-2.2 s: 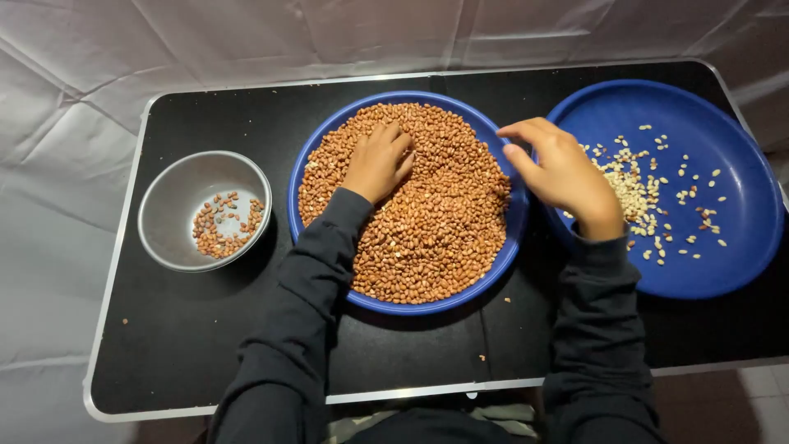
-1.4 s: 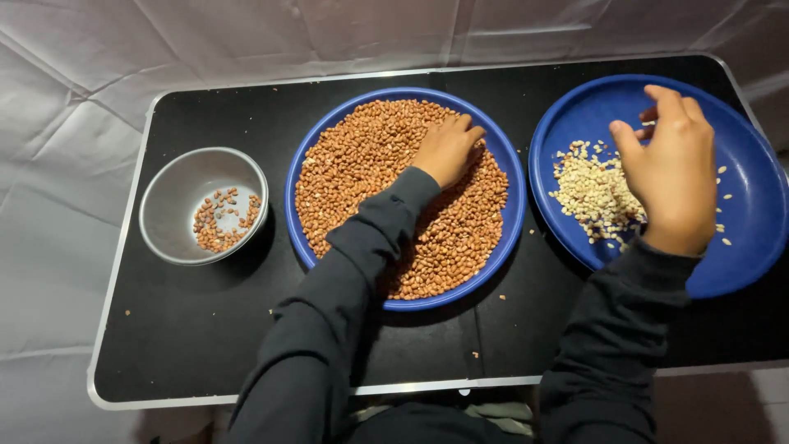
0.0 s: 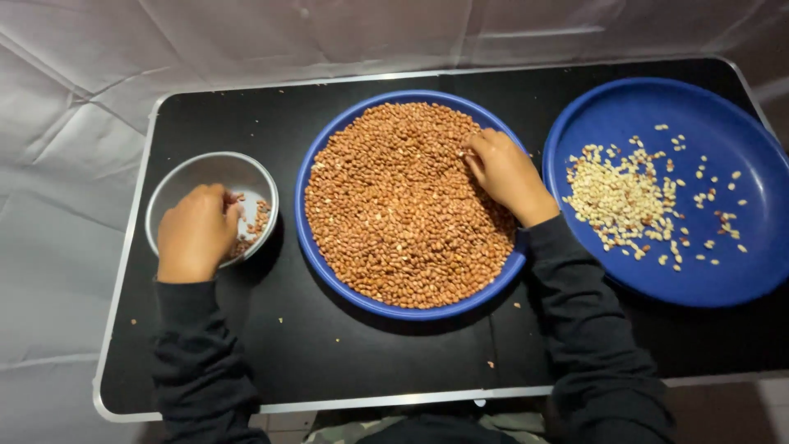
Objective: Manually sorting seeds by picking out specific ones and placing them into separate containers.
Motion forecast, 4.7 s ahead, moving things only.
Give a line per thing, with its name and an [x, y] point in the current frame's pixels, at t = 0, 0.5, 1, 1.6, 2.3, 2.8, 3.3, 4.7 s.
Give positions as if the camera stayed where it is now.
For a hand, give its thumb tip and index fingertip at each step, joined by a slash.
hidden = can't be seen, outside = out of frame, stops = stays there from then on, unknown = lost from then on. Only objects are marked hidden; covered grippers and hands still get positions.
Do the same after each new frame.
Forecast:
left hand: [238, 210]/[224, 211] [388, 169]/[383, 163] [401, 168]/[401, 156] [417, 169]/[414, 155] [416, 169]/[431, 152] [419, 166]/[430, 151] [425, 158]/[427, 160] [441, 157]/[442, 153]
right hand: [467, 159]/[467, 152] [462, 158]/[467, 153] [456, 169]/[456, 162] [513, 139]/[514, 134] [481, 154]/[470, 141] [434, 175]/[431, 166] [552, 139]/[554, 138] [526, 128]/[520, 116]

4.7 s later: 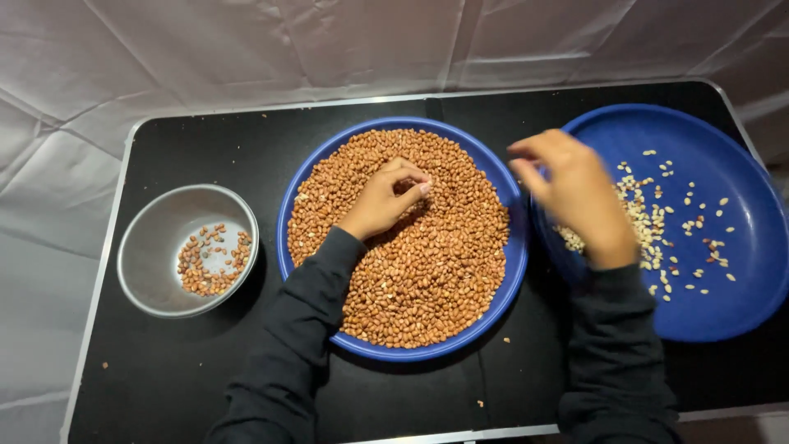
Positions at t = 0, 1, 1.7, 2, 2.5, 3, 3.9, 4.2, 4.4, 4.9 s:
left hand: [429, 189]/[430, 183] [428, 233]/[430, 232] [420, 204]/[420, 202] [418, 197]/[418, 194] [420, 178]/[440, 177] [361, 173]/[360, 140] [266, 137]/[269, 186] [201, 191]/[198, 234] [167, 196]/[171, 255] [219, 191]/[203, 200]
right hand: [516, 164]/[510, 152] [617, 157]/[619, 145] [446, 203]/[445, 195] [448, 201]/[451, 194] [430, 192]/[419, 181] [422, 175]/[420, 168] [371, 159]/[369, 142] [371, 195]/[372, 189] [367, 198]/[371, 194] [368, 203]/[365, 198]

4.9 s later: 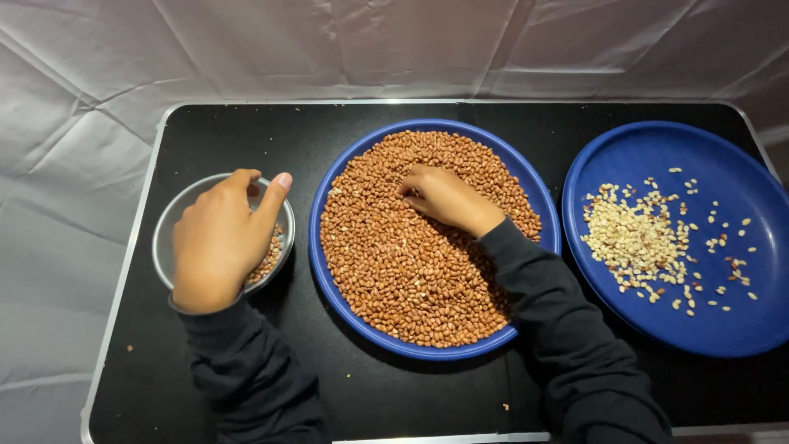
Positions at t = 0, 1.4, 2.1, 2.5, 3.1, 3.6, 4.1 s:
brown peanut: hidden [414, 190] [369, 161] [225, 190] hidden hidden hidden
left hand: [282, 178]/[257, 187] [272, 158]/[270, 182] [368, 162]/[376, 163] [228, 194]/[229, 205] [282, 196]/[275, 184] [353, 221]/[353, 212] [387, 236]/[382, 228]
right hand: [406, 202]/[403, 197] [420, 199]/[416, 194] [373, 170]/[367, 157] [380, 311]/[375, 301] [448, 223]/[436, 217] [395, 258]/[393, 250] [506, 180]/[501, 175]

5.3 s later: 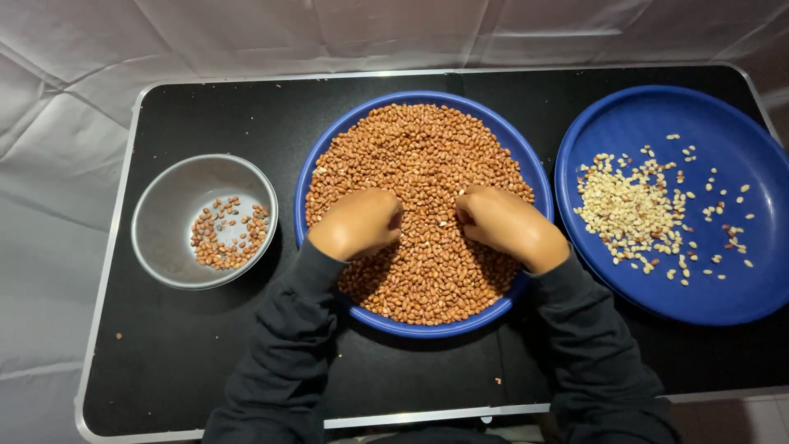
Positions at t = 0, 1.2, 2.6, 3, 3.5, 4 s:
left hand: [397, 233]/[388, 233] [399, 209]/[401, 201] [463, 225]/[455, 218] [459, 203]/[463, 199] [432, 184]/[443, 195] [431, 186]/[443, 195]
right hand: [470, 233]/[469, 224] [457, 203]/[454, 196] [634, 153]/[616, 149] [484, 236]/[470, 193] [480, 197]/[468, 185] [460, 246]/[451, 235]

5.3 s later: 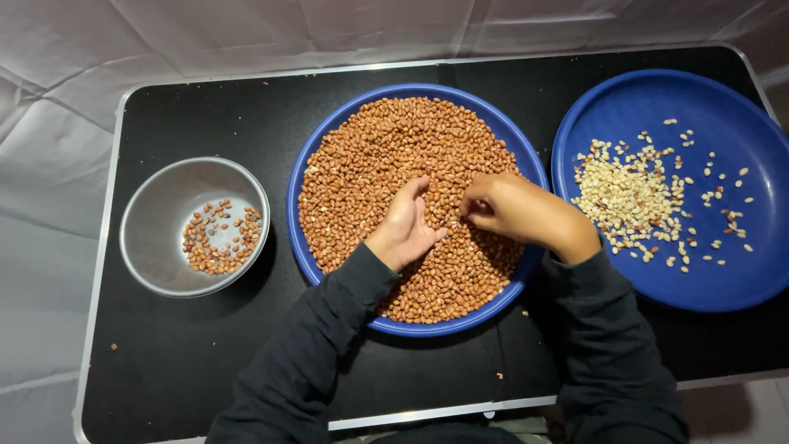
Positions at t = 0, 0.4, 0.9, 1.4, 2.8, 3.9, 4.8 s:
brown peanut: hidden [440, 235] [453, 185] [441, 180] hidden hidden hidden
left hand: [422, 178]/[439, 190] [422, 178]/[445, 189] [447, 172]/[475, 173] [439, 185]/[446, 180] [231, 211]/[212, 195] [238, 188]/[228, 218] [346, 248]/[364, 261]
right hand: [471, 220]/[469, 218] [447, 240]/[451, 234] [472, 198]/[467, 190] [439, 190]/[436, 176] [448, 189]/[448, 188] [427, 222]/[426, 213] [390, 264]/[376, 257]

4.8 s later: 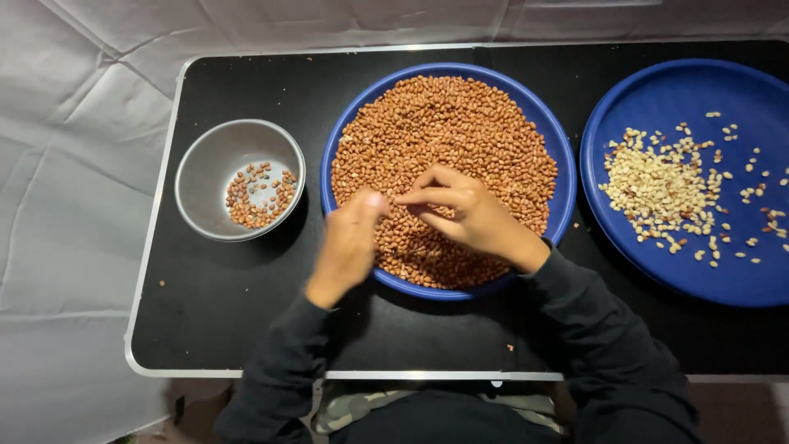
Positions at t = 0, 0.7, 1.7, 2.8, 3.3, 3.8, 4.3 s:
left hand: [374, 195]/[390, 212] [419, 208]/[361, 170] [415, 157]/[370, 122] [409, 120]/[429, 125] [409, 124]/[433, 123] [420, 132]/[444, 134] [422, 132]/[441, 138]
right hand: [414, 214]/[401, 205] [468, 165]/[468, 156] [490, 139]/[492, 132] [484, 132]/[484, 124] [444, 157]/[442, 143] [560, 115]/[563, 113] [483, 148]/[481, 139]

